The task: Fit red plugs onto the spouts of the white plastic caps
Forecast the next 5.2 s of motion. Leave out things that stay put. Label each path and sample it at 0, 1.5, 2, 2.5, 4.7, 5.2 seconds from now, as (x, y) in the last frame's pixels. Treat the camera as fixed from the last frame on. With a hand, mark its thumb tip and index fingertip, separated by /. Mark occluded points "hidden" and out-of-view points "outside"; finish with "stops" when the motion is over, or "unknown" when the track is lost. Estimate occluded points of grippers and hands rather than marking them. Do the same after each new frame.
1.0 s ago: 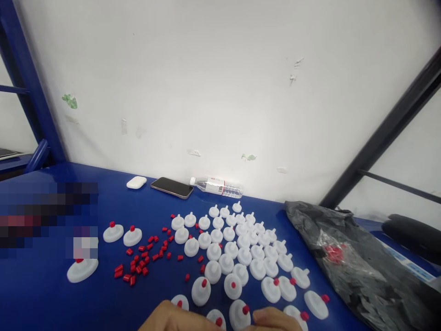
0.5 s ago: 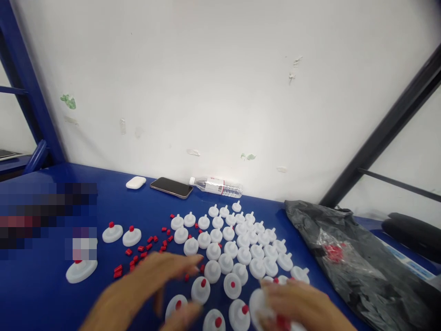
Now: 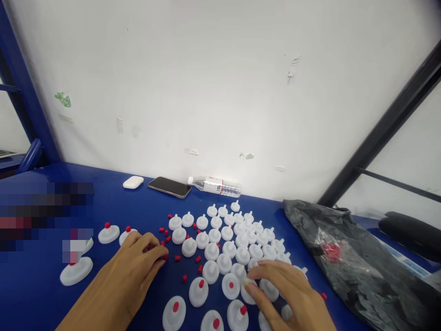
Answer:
white plastic spout cap: (238, 272) hidden hidden (255, 256) hidden hidden
white plastic spout cap: (224, 263) (224, 263) (224, 263) (224, 263) (209, 281) (209, 279)

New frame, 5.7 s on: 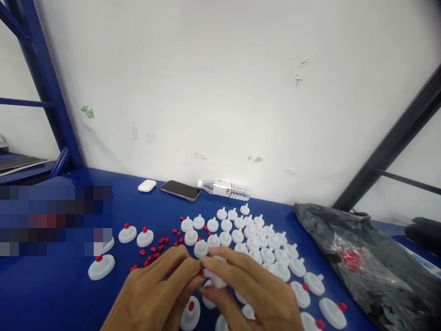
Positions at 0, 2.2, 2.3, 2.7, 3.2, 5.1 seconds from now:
white plastic spout cap: hidden (221, 272) (219, 273) (215, 270) (236, 262) hidden
white plastic spout cap: (201, 248) (201, 248) (201, 248) (201, 248) (201, 248) (224, 266)
small red plug: hidden (203, 269) (202, 270) (201, 270) (231, 256) hidden
left hand: (194, 271)/(205, 276) (181, 272)/(204, 271) (175, 273)/(202, 274) (192, 271)/(207, 277) (169, 248)/(185, 240) (202, 260)/(214, 264)
right hand: (209, 283)/(205, 261) (204, 294)/(210, 250) (206, 290)/(205, 257) (200, 295)/(202, 264) (234, 256)/(229, 257) (217, 277)/(218, 253)

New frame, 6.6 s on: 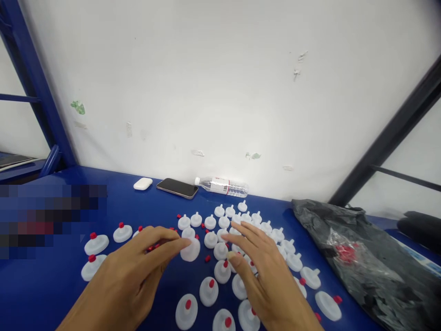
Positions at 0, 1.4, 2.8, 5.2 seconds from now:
white plastic spout cap: (190, 249) (188, 267) stops
white plastic spout cap: (220, 250) (213, 268) (209, 285) (227, 244)
small red plug: hidden (192, 262) (191, 278) hidden
left hand: (170, 251)/(193, 249) (194, 260)/(203, 258) (181, 278)/(191, 282) (145, 259)/(157, 262)
right hand: (227, 255)/(219, 238) (214, 284)/(211, 255) (203, 309)/(196, 268) (244, 238)/(241, 246)

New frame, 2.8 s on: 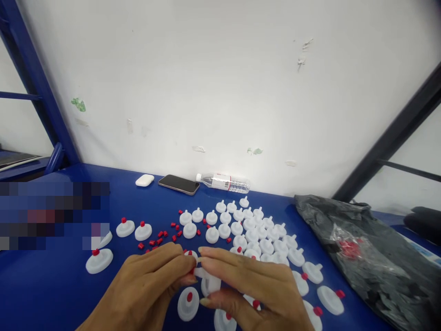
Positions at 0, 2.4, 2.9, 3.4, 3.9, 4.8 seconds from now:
white plastic spout cap: (209, 279) (228, 239) stops
white plastic spout cap: (212, 234) hidden (236, 253) (227, 261) (217, 270) (170, 255)
small red plug: hidden hidden hidden hidden (195, 265) (177, 261)
left hand: (181, 271)/(191, 276) (148, 253)/(160, 256) (152, 245)/(168, 248) (191, 266)/(191, 269) (197, 263)/(193, 241) (162, 252)/(166, 251)
right hand: (203, 302)/(195, 262) (244, 233)/(241, 241) (219, 260)/(229, 257) unknown

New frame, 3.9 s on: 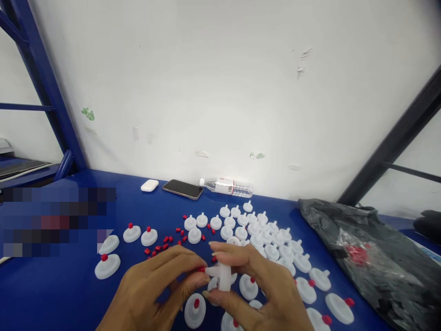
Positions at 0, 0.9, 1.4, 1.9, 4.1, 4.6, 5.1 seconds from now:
white plastic spout cap: (223, 276) (176, 260) (177, 273) stops
white plastic spout cap: hidden (273, 251) (273, 251) (281, 234) (290, 239) (272, 250) (272, 250)
white plastic spout cap: hidden hidden hidden hidden hidden (287, 249) (295, 238)
small red plug: (201, 270) (184, 266) (176, 265) stops
small red plug: hidden hidden hidden hidden (278, 231) (275, 243) (275, 243)
left hand: (204, 269)/(199, 246) (169, 257)/(172, 256) (160, 254)/(173, 251) (164, 258)/(169, 268) unknown
right hand: (214, 288)/(217, 262) (284, 236)/(277, 230) (272, 245)/(272, 245) (293, 226)/(293, 233) (283, 233)/(278, 231) (284, 236)/(279, 237) (303, 233)/(303, 236)

